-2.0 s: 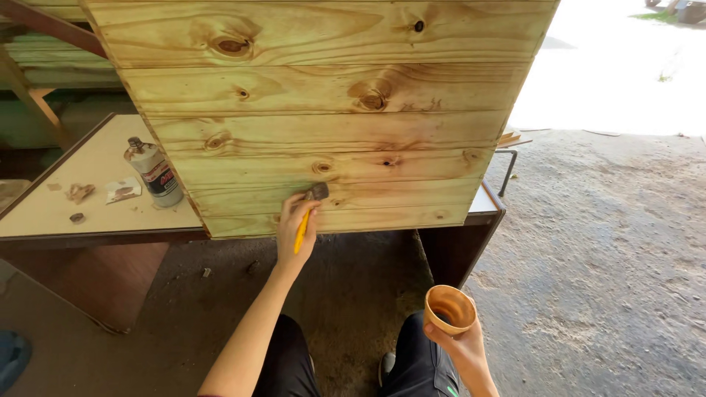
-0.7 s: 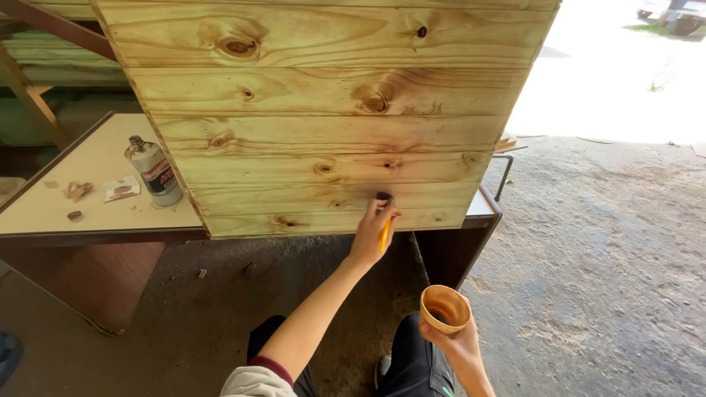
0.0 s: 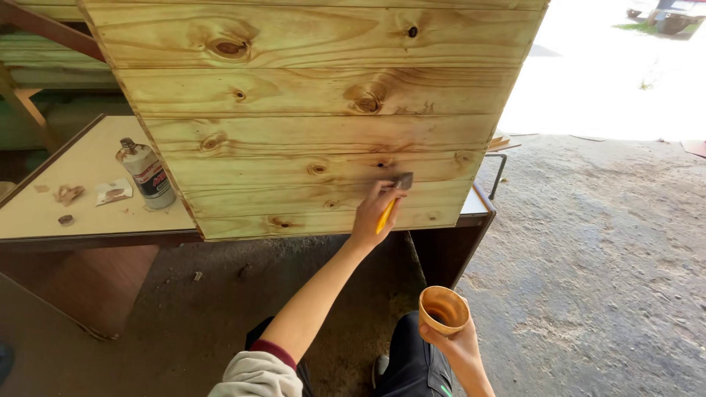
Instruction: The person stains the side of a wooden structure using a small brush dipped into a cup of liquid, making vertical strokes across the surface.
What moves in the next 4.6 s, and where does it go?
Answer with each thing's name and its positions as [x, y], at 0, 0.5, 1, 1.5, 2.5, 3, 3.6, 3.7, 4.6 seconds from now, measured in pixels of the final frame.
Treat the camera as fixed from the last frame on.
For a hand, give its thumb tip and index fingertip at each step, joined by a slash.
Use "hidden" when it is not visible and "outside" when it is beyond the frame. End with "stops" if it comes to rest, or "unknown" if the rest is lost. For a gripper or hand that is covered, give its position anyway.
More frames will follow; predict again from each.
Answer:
yellow-handled paintbrush: [393, 202] [326, 208] [278, 215] [316, 211] [355, 214] [366, 203] [299, 221] [287, 224] [333, 209]
tan cup of wood stain: [443, 312] [440, 307] [436, 307] [434, 298] [433, 238] [441, 249] [442, 254] stops
left hand: [400, 200]/[405, 196] [334, 202]/[338, 198] [283, 209]/[290, 203] [323, 205]/[328, 201] [364, 213]/[370, 209] [374, 202]/[381, 195] [304, 215]/[310, 211] [294, 220]/[297, 214] [342, 202]/[345, 199]
right hand: [420, 325]/[434, 297] [416, 322]/[432, 291] [413, 321]/[423, 293] [410, 314]/[422, 285] [406, 253]/[428, 228] [413, 264]/[436, 236] [415, 268]/[436, 243] stops

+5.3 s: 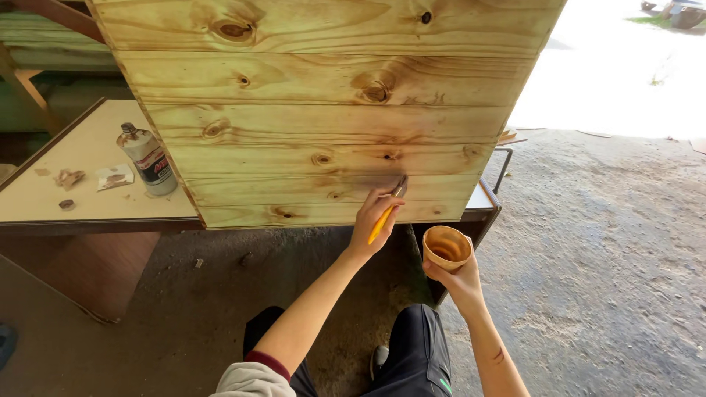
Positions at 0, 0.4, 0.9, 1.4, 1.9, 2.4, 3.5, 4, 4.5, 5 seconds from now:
yellow-handled paintbrush: [389, 207] [349, 207] [304, 215] [262, 227] [334, 222] [385, 221] [427, 229] [432, 247] [420, 229] [423, 236]
tan cup of wood stain: [447, 249] [441, 249] [433, 248] [433, 251] [438, 253] [447, 253] [422, 261] [425, 263] stops
left hand: [398, 206]/[404, 204] [358, 206]/[363, 201] [313, 210]/[316, 205] [267, 223]/[272, 218] [340, 216]/[344, 215] [391, 218]/[394, 214] [438, 245]/[432, 235] [436, 267]/[433, 252] [430, 243]/[426, 230] [431, 244]/[427, 235]
right hand: [420, 264]/[442, 238] [415, 264]/[436, 240] [408, 265]/[431, 236] [408, 267]/[430, 240] [411, 270]/[434, 243] [419, 269]/[442, 244] [399, 276]/[419, 245] [398, 278]/[416, 250] [398, 282]/[418, 250] [402, 280]/[424, 251]

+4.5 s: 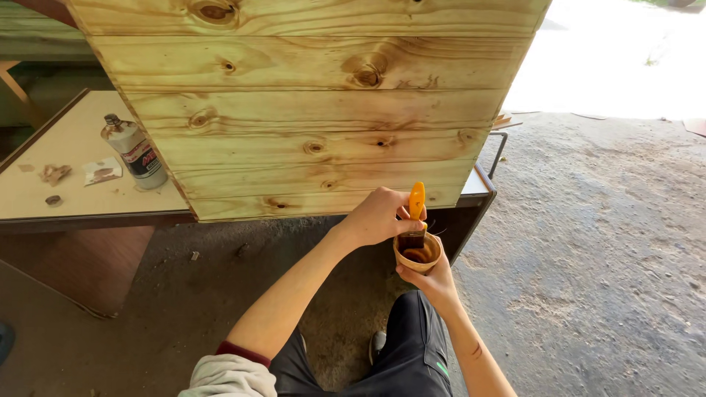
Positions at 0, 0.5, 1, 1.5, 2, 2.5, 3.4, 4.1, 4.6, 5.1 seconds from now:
yellow-handled paintbrush: [415, 215] [417, 223] [376, 206] [326, 207] [308, 225] [310, 230] [385, 223] [356, 218] [316, 227] [298, 228]
tan cup of wood stain: [418, 254] [422, 253] [432, 249] [429, 234] [423, 239] [422, 246] [443, 248] [440, 246] [438, 246] [429, 245]
left hand: [425, 229]/[421, 217] [426, 230]/[422, 221] [387, 205]/[384, 202] [339, 206]/[334, 199] [317, 222]/[320, 215] [314, 228]/[317, 224] [390, 224]/[389, 225] [362, 219]/[362, 219] [321, 225]/[322, 227] [303, 226]/[303, 227]
right hand: [394, 269]/[413, 236] [397, 266]/[419, 237] [407, 264]/[430, 237] [404, 250]/[426, 225] [399, 256]/[419, 231] [399, 262]/[418, 238] [416, 262]/[440, 238] [413, 262]/[436, 236] [413, 261]/[435, 236] [405, 260]/[426, 234]

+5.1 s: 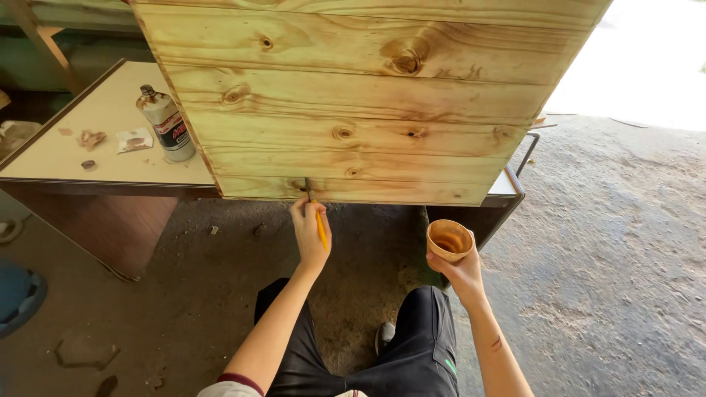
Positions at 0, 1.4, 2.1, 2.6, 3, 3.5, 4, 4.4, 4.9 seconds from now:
yellow-handled paintbrush: [317, 212] [402, 206] [321, 209] [309, 222] [351, 223] [399, 224] [363, 219] [320, 220] [282, 222]
left hand: [322, 211]/[322, 211] [408, 207]/[410, 206] [326, 207]/[327, 208] [315, 222]/[315, 223] [358, 222]/[358, 225] [403, 228]/[403, 227] [368, 221]/[368, 220] [327, 219]/[327, 219] [286, 218]/[287, 221]

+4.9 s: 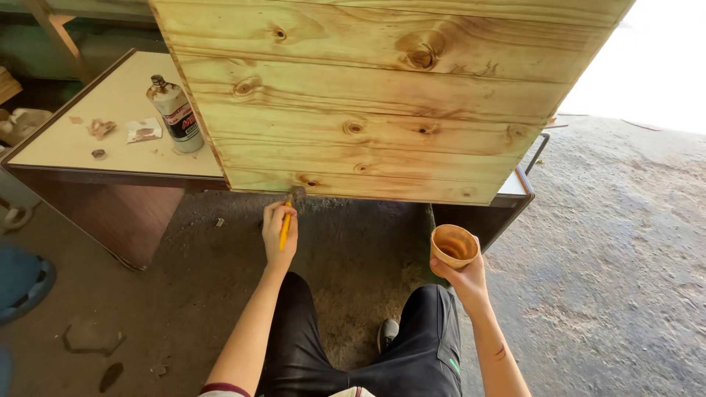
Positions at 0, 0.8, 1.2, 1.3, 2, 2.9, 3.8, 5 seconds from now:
yellow-handled paintbrush: [288, 216] [285, 213] [312, 214] [318, 214] [326, 222] [249, 217] [308, 214] [236, 211]
tan cup of wood stain: [453, 247] [442, 245] [419, 239] [415, 237] [393, 227] stops
left hand: [292, 213]/[292, 216] [290, 211]/[290, 211] [317, 212]/[318, 213] [323, 214]/[324, 214] [333, 221]/[333, 222] [255, 216]/[255, 216] [314, 214]/[314, 214] [240, 209]/[240, 209]
right hand: [428, 260]/[452, 236] [417, 259]/[439, 235] [395, 256]/[417, 228] [389, 254]/[411, 225] [372, 243]/[391, 216] stops

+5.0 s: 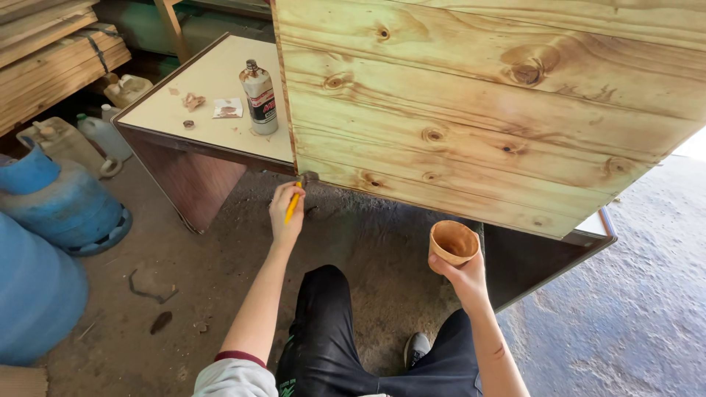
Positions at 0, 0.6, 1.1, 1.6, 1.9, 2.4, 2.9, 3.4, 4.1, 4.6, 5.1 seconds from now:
yellow-handled paintbrush: [298, 195] [278, 193] [368, 194] [452, 199] [473, 220] [478, 242] [477, 246] [475, 244] [446, 231] [427, 232] [363, 209]
tan cup of wood stain: [453, 244] [452, 244] [451, 248] [463, 253] [462, 256] [468, 262] [473, 271] [471, 273] [478, 272] [476, 268] [471, 262]
left hand: [301, 195]/[302, 194] [284, 193]/[285, 193] [384, 196]/[383, 190] [460, 211]/[466, 200] [477, 234]/[476, 227] [475, 258]/[466, 249] [480, 258]/[473, 248] [480, 251]/[479, 242] [458, 240]/[457, 233] [448, 241]/[436, 227] [378, 210]/[378, 211]
right hand: [427, 257]/[452, 231] [427, 257]/[452, 231] [426, 262]/[451, 235] [430, 265]/[458, 239] [435, 267]/[464, 239] [441, 267]/[467, 240] [444, 279]/[474, 245] [443, 284]/[472, 255] [449, 281]/[478, 254] [446, 278]/[474, 253] [444, 274]/[471, 248]

